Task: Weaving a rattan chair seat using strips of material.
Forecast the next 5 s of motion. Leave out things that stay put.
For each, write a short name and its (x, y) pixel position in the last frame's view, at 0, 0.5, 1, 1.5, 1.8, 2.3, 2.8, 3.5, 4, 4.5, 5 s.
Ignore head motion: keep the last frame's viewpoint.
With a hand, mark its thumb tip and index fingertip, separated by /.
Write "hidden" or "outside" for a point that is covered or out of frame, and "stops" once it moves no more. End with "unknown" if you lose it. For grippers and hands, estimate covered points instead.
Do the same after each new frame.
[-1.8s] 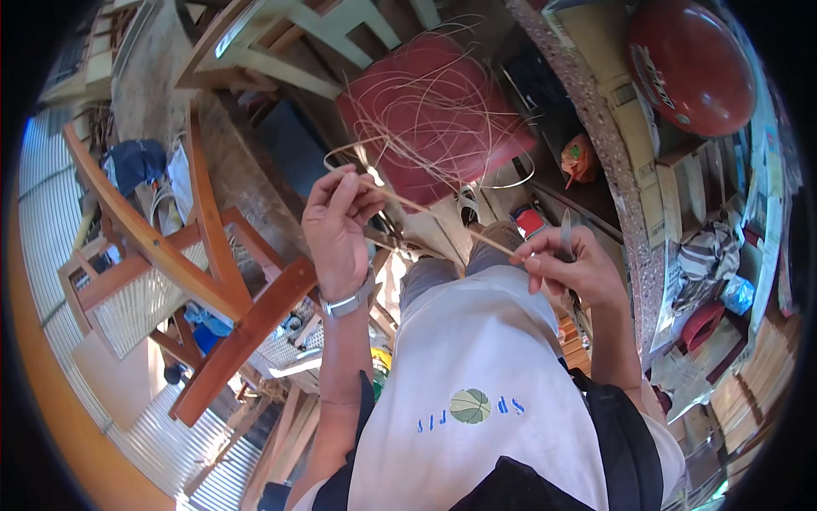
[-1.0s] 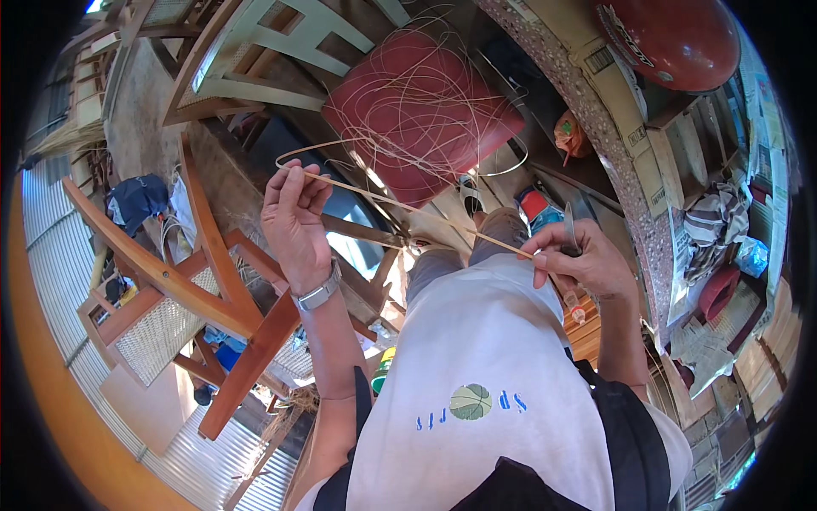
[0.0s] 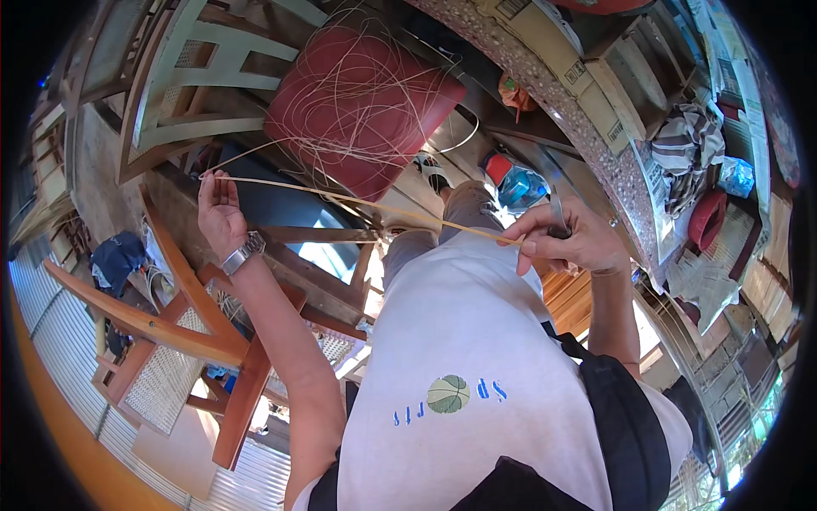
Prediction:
long thin rattan strip: (364, 202) (362, 171) (383, 173) (375, 183) (369, 177) (333, 225) (323, 266) (322, 323) (325, 344) (356, 414) (344, 418)
small dark-handled knife: (558, 220) (546, 208) (584, 250) (606, 278) (565, 230) (335, 164) (329, 125) (325, 116) (306, 147) (323, 366) (297, 397)
left hand: (207, 180)/(207, 173) (207, 153)/(212, 146) (211, 144)/(209, 141) (206, 151)/(204, 148) (243, 170)/(245, 162) (339, 257)/(346, 253) (349, 375)/(353, 369) (364, 465)/(364, 462) (373, 491)/(372, 490) (358, 438)/(348, 434) (377, 434)/(377, 427)
right hand: (524, 249)/(510, 242) (555, 220)/(559, 221) (592, 259)/(596, 257) (606, 298)/(613, 295) (572, 238)/(575, 232) (314, 190)/(325, 197) (299, 133)/(300, 136) (295, 116)/(293, 119) (273, 156)/(276, 154) (332, 381)/(334, 376) (308, 403)/(311, 396)

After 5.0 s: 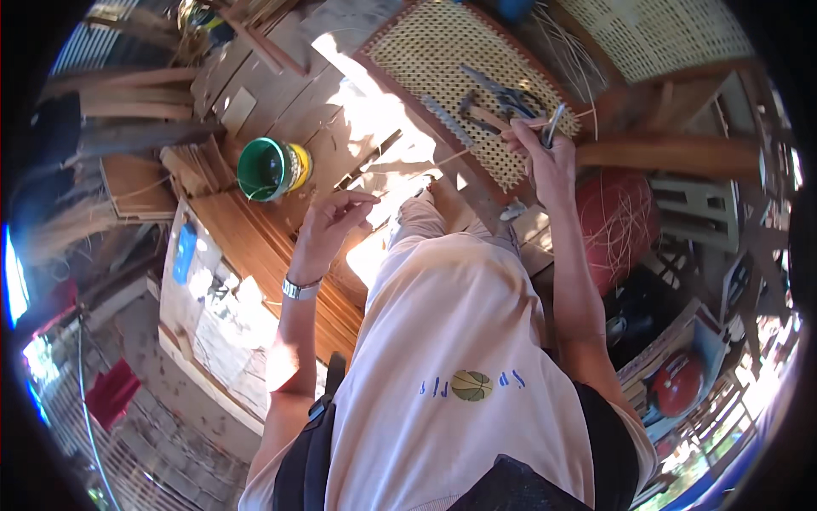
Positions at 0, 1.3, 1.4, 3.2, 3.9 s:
long thin rattan strip: (440, 164) (473, 169) (468, 153) (277, 192) (238, 240)
small dark-handled knife: (551, 130) (609, 171) (607, 162) hidden hidden
large scissors with grey-black handles: (504, 96) (504, 96) (504, 96) (401, 184) (372, 195)
left hand: (369, 213)/(374, 208) (324, 219)/(333, 215) (323, 198)/(332, 195) (272, 229)/(278, 226) (254, 292)/(259, 284)
right hand: (518, 129)/(515, 133) (602, 135)/(585, 120) (601, 123)/(585, 109) (389, 187)/(404, 184) (371, 207)/(375, 198)

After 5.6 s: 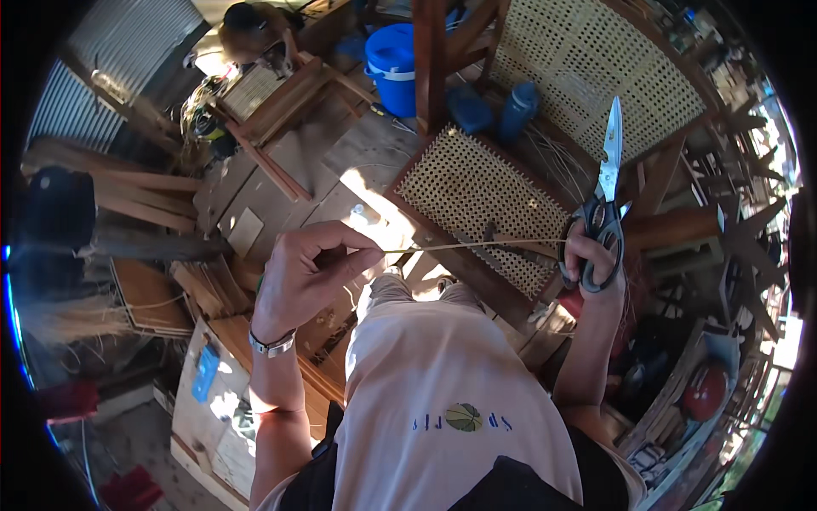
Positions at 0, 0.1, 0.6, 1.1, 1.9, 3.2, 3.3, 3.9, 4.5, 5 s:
long thin rattan strip: (466, 244) (467, 239) (469, 281) (483, 303) (407, 226) (246, 307) (250, 308) (240, 340) (287, 365) (308, 300)
large scissors with grey-black handles: (603, 204) (608, 211) (591, 322) (534, 383) (565, 179) (221, 266) (218, 265) (266, 327) (271, 338) (311, 268)
left hand: (369, 258)/(369, 253) (371, 243)/(372, 240) (414, 240)/(418, 237) (472, 253)/(468, 250) (339, 256)/(345, 247) (271, 343)/(273, 337) (267, 344)/(269, 337) (253, 356)/(254, 348) (286, 380)/(294, 376) (305, 315)/(310, 317)
right hand: (573, 236)/(575, 237) (577, 240)/(579, 242) (554, 334)/(554, 338) (515, 371)/(507, 374) (543, 199)/(548, 202) (238, 291)/(240, 289) (240, 291)/(242, 289) (279, 331)/(298, 316) (292, 355)/(296, 352) (308, 287)/(315, 282)

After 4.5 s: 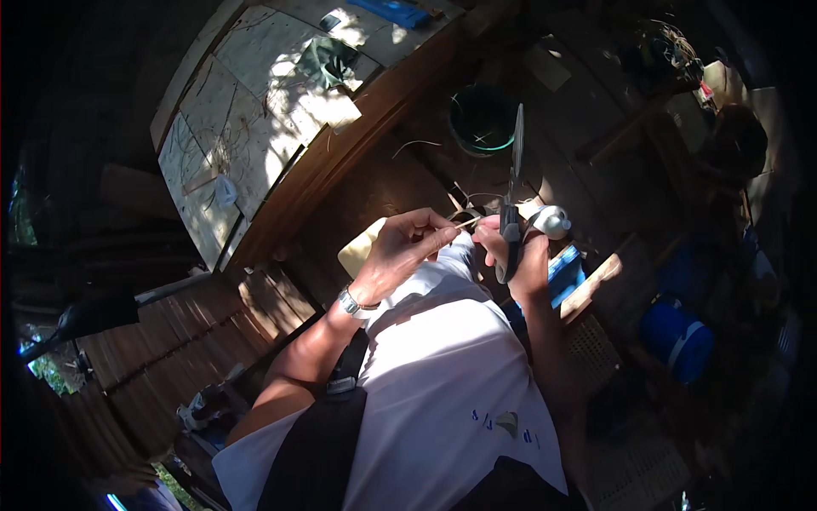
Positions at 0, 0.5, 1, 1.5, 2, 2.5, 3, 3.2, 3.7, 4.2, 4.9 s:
long thin rattan strip: (467, 224) (554, 293) (596, 288) (599, 281) (606, 323) (599, 332) (584, 328) (589, 347) (657, 251) (607, 334) (534, 379)
large scissors with grey-black handles: (511, 215) (587, 308) (631, 375) (635, 419) (604, 468) (589, 479) (575, 477) (565, 476) (533, 406) (535, 399) (535, 399)
left hand: (451, 230)/(453, 234) (545, 300)/(535, 290) (551, 211)/(547, 203) (502, 125)/(493, 111) (569, 141)/(559, 134) (606, 182)/(609, 178) (610, 234)/(607, 218) (606, 239)/(607, 228) (628, 254)/(630, 257) (593, 331)/(594, 331) (531, 378)/(529, 374)
right hand: (481, 236)/(482, 234) (567, 294)/(566, 293) (624, 355)/(618, 360) (632, 396)/(624, 397) (606, 448)/(598, 449) (588, 460)/(578, 461) (575, 459)/(567, 458) (564, 458)/(557, 457) (516, 402)/(520, 409) (529, 424)/(533, 428) (486, 402)/(499, 405)

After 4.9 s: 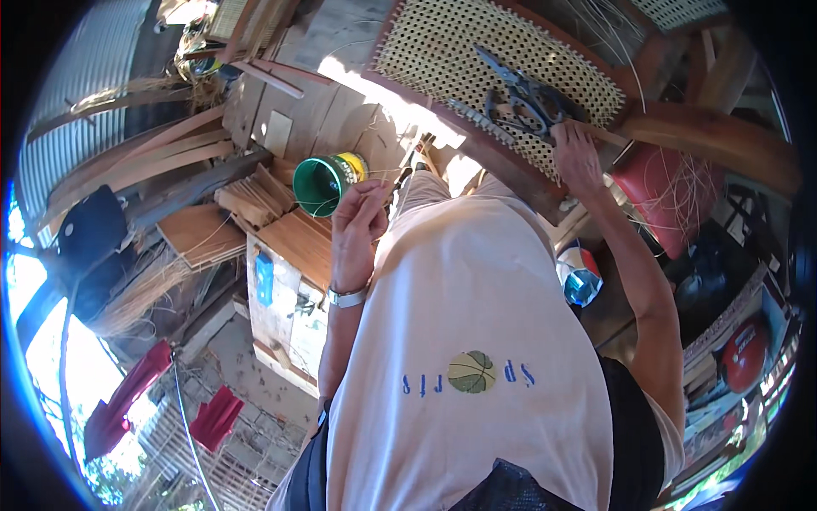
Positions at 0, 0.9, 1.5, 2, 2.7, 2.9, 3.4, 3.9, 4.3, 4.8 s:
long thin rattan strip: (389, 172) (443, 185) (524, 292) (514, 280) (521, 259) (521, 252) (319, 120) (255, 177) (335, 191) (338, 119)
small dark-handled knife: (562, 128) (459, 246) (476, 347) (464, 334) (519, 340) (535, 332) (510, 245) hidden hidden hidden
small grey-white rag: hidden (573, 195) (573, 195) (573, 195) (573, 195) (573, 195) (573, 195) (573, 195) (573, 195) (587, 204)
left hand: (377, 189)/(384, 185) (386, 213)/(397, 208) (490, 264)/(491, 260) (497, 260)/(499, 253) (412, 148)/(413, 148) (379, 124)/(379, 124) (262, 124)/(264, 124) (253, 211)/(257, 212) (326, 213)/(332, 209) (352, 152)/(361, 143)
right hand: (555, 146)/(555, 126) (457, 232)/(447, 211) (519, 333)/(537, 300) (506, 313)/(527, 278) (555, 342)/(571, 308) (555, 339)/(572, 303) (498, 256)/(517, 242) (534, 150)/(533, 128) (573, 186)/(591, 166) (591, 196)/(586, 198)

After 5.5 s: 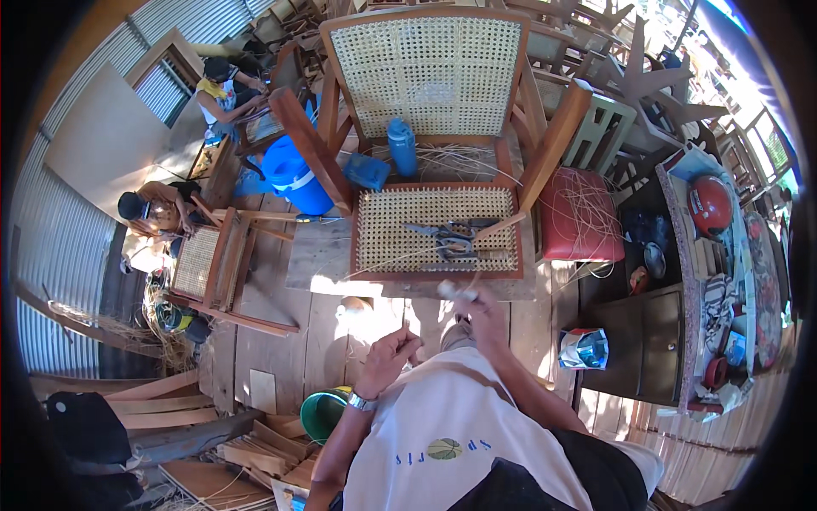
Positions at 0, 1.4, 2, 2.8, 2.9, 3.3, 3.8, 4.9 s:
long thin rattan strip: (428, 319) (430, 327) (381, 363) (431, 315) (426, 322) (443, 314) (360, 346) (405, 329)
small grey-white rag: (453, 293) (538, 263) (382, 374) (423, 321) (451, 296) (606, 259) (434, 320) (563, 244)
left hand: (415, 344)/(418, 344) (338, 377)/(341, 375) (371, 363)/(371, 358) (403, 341)/(405, 341) (400, 345)/(401, 346) (265, 360)/(266, 359) (293, 350)/(296, 344) (199, 405)/(199, 402)
right hand: (462, 303)/(460, 296) (535, 269)/(536, 261) (388, 387)/(380, 369) (429, 335)/(421, 324) (451, 314)/(448, 303) (600, 264)/(608, 255) (444, 324)/(438, 309) (567, 248)/(569, 245)

